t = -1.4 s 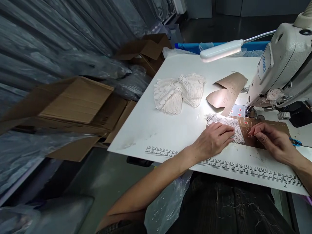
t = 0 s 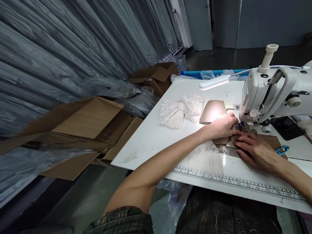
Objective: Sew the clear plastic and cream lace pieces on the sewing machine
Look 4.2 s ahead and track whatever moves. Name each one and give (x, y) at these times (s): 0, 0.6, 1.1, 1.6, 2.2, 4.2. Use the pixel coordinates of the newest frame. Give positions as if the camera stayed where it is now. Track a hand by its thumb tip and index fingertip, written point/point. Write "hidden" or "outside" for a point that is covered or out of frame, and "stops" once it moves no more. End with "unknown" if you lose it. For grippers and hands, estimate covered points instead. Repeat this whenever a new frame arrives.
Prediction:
beige fabric cup pieces: (216, 117) (218, 116) (220, 115) (215, 119) (223, 110) (231, 107)
left hand: (239, 129)/(234, 128) (235, 124)/(234, 127) (226, 122)/(228, 122) (237, 126)/(236, 127) (236, 124)/(235, 125) (215, 144)/(212, 140)
right hand: (238, 150)/(232, 146) (236, 147)/(231, 146) (236, 147)/(231, 143) (233, 152)/(226, 146) (237, 145)/(237, 139) unknown

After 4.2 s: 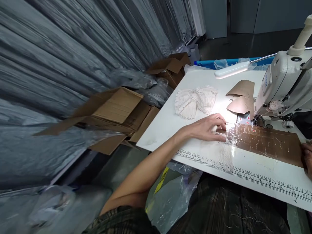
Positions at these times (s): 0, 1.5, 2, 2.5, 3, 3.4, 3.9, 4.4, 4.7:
cream lace piece: (220, 148) (238, 134) (239, 135) (239, 138) (238, 138) (239, 144) (238, 146) stops
left hand: (226, 136)/(223, 132) (244, 150)/(245, 146) (242, 147)/(242, 149) (237, 148)/(241, 153) (241, 156)/(242, 155) (245, 127)/(241, 128) (248, 131)/(248, 119) (248, 133)/(247, 118) (248, 130)/(248, 117)

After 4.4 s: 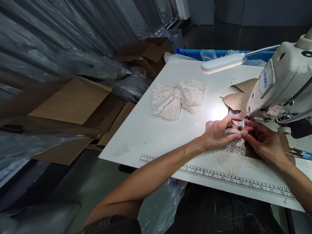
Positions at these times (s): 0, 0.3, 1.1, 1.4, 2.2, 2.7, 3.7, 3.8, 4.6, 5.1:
cream lace piece: (231, 153) (231, 153) (231, 153) (231, 152) (232, 152) (232, 149) (239, 150) (239, 146) (236, 145) (236, 147)
left hand: (241, 137)/(240, 120) (241, 134)/(241, 120) (239, 132)/(240, 119) (240, 133)/(241, 119) (242, 132)/(241, 120) (237, 127)/(237, 119) (240, 141)/(240, 131) (241, 142)/(240, 131) (239, 136)/(243, 129) (243, 142)/(243, 128)
right hand: (242, 133)/(242, 121) (242, 133)/(242, 120) (244, 132)/(244, 120) (244, 132)/(244, 120) (244, 132)/(244, 120) (246, 142)/(238, 137) (250, 149)/(239, 142) (256, 142)/(244, 137) (249, 150)/(242, 150) (252, 150)/(243, 150)

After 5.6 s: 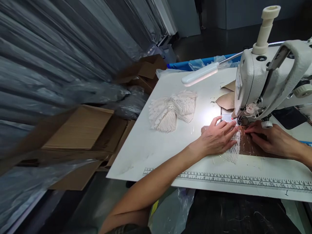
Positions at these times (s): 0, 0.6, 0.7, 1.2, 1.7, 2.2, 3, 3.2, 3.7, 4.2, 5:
cream lace piece: (233, 145) (232, 145) (232, 145) (232, 145) (232, 145) (231, 143) (231, 141) (231, 141) (231, 141) (232, 141) (233, 134)
left hand: (237, 141)/(237, 128) (235, 140)/(237, 128) (235, 140)/(237, 129) (234, 139)/(237, 129) (235, 138)/(237, 127) (235, 135)/(236, 124) (235, 134)/(236, 124) (235, 135)/(237, 124) (235, 136)/(238, 125) (236, 134)/(237, 124) (236, 127)/(236, 118)
right hand: (251, 135)/(241, 134) (246, 144)/(236, 140) (246, 144)/(236, 140) (248, 140)/(238, 138) (247, 140)/(237, 136) (246, 138)/(237, 133) (245, 137)/(237, 133) (245, 138)/(237, 133) (244, 139)/(237, 134) (245, 139)/(236, 133) (245, 136)/(238, 126)

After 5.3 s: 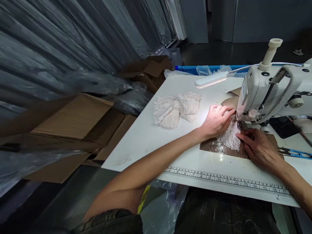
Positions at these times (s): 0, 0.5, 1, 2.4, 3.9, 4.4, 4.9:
left hand: (230, 118)/(233, 115) (233, 140)/(232, 138) (234, 135)/(231, 138) (235, 145)/(235, 145) (234, 146)/(233, 147) (233, 148)/(232, 149) (231, 151)/(230, 151)
right hand: (244, 143)/(235, 135) (250, 140)/(241, 134) (243, 144)/(240, 133) (247, 144)/(239, 144) (246, 142)/(237, 134) (244, 144)/(236, 137) (244, 145)/(235, 140)

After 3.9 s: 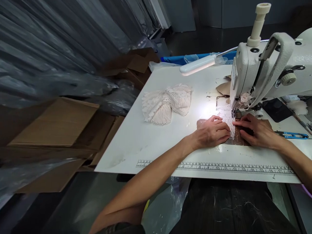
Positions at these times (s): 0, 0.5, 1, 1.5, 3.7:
cream lace piece: (225, 120) (225, 119) (225, 117) (223, 116) (219, 106)
left hand: (230, 134)/(228, 135) (229, 137)/(228, 137) (227, 140)/(226, 140) (227, 139)/(228, 137) (228, 129)/(231, 117)
right hand: (241, 129)/(232, 122) (240, 131)/(231, 125) (239, 132)/(231, 128) (239, 131)/(231, 127) (247, 113)/(247, 123)

